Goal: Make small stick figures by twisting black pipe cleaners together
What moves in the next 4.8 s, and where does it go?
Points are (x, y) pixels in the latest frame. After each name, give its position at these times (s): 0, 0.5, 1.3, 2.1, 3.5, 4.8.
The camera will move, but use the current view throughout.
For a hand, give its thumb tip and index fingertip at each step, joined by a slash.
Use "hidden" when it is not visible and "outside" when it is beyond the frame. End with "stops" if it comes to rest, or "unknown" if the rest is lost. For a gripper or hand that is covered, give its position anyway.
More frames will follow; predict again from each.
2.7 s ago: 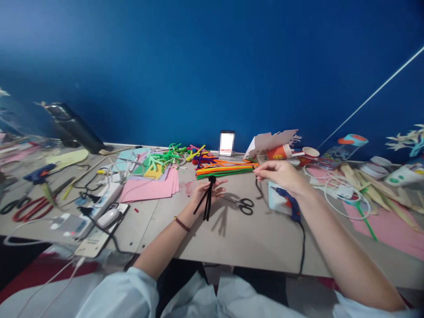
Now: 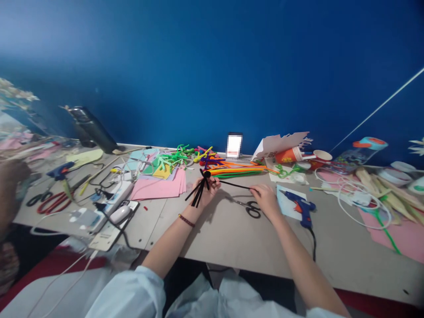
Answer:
black pipe cleaner stick figure: (203, 184) (198, 180) (207, 186) (231, 194) (233, 193) (238, 189)
long black pipe cleaner: (234, 185) (228, 179) (239, 190) (247, 213) (248, 214) (249, 224)
left hand: (205, 176)/(210, 180) (200, 174)/(203, 177) (210, 180)/(216, 187) (233, 189)/(230, 194) (231, 190)/(231, 192) (234, 192)/(234, 190)
right hand: (251, 189)/(248, 190) (261, 182)/(259, 187) (237, 190)/(234, 191) (237, 191)/(234, 186) (241, 187)/(238, 186) (235, 192)/(234, 193)

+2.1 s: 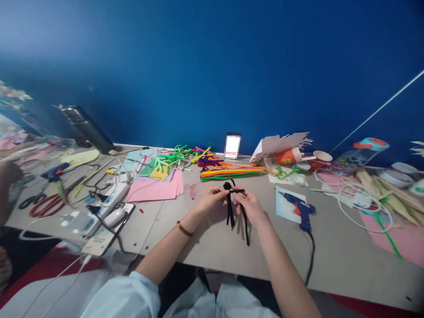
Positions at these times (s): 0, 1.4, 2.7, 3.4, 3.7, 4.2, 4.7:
black pipe cleaner stick figure: (229, 196) (230, 195) (236, 191) (237, 190) (236, 191) (246, 192) (241, 191)
long black pipe cleaner: (244, 216) (245, 217) (247, 227) (253, 229) (255, 235) (249, 225) (245, 221)
right hand: (234, 194)/(232, 188) (238, 189)/(236, 188) (233, 194)/(231, 195) (234, 193)/(231, 193) (234, 194)/(231, 195) (240, 189)/(240, 191) (244, 189)/(238, 187)

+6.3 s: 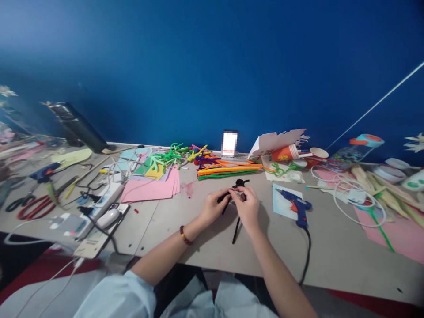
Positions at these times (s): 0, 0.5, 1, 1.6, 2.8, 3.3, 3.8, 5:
black pipe cleaner stick figure: (233, 193) (228, 187) (216, 179) (222, 185) (220, 190) (226, 195) (221, 189) (231, 196)
long black pipe cleaner: (238, 223) (241, 218) (247, 219) (238, 182) (244, 216) (246, 220) (243, 215) (244, 219)
left hand: (229, 196)/(233, 189) (227, 190)/(227, 185) (221, 184)/(218, 176) (228, 191)/(226, 186) (224, 188)/(227, 196) (229, 194)/(232, 203) (224, 186)/(223, 191) (226, 190)/(226, 189)
right hand: (232, 190)/(234, 190) (240, 188)/(238, 190) (240, 186)/(241, 195) (231, 192)/(229, 191) (242, 185)/(239, 183) (232, 190)/(232, 186) (239, 187)/(235, 183) (232, 190)/(231, 189)

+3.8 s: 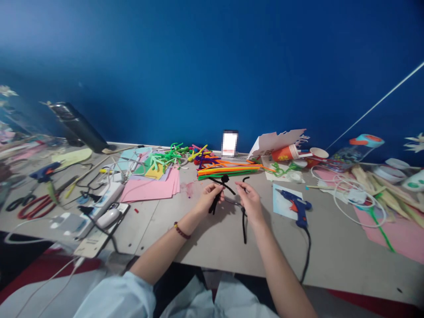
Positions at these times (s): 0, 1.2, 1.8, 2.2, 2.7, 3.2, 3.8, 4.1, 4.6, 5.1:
black pipe cleaner stick figure: (221, 189) (231, 196) (233, 193) (228, 190) (222, 184) (220, 183) (224, 187) (226, 189) stops
long black pipe cleaner: (243, 215) (244, 219) (245, 220) (239, 221) (239, 220) (241, 234) (240, 225) stops
left hand: (224, 186)/(223, 190) (226, 190)/(226, 189) (225, 187)/(228, 188) (232, 195)/(230, 191) (221, 186)/(222, 187) (219, 184)/(219, 186) (224, 187)/(222, 190) (227, 190)/(225, 193) stops
right hand: (238, 186)/(235, 183) (232, 190)/(231, 189) (236, 187)/(233, 190) (232, 189)/(230, 191) (239, 187)/(242, 190) (219, 198)/(217, 201) (224, 194)/(224, 197) (228, 192)/(228, 194) (230, 191)/(231, 195) (227, 193)/(229, 194)

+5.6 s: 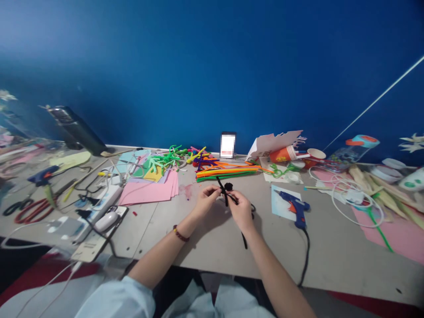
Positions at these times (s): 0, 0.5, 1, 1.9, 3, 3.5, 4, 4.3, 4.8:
long black pipe cleaner: (243, 237) (237, 226) (239, 226) (235, 228) (241, 232) (238, 227) (236, 228) stops

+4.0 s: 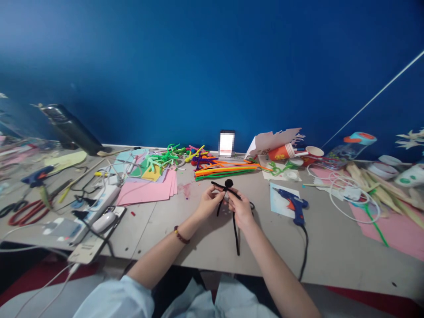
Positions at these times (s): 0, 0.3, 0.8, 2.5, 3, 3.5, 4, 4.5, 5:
long black pipe cleaner: (235, 226) (235, 226) (234, 228) hidden (234, 197) stops

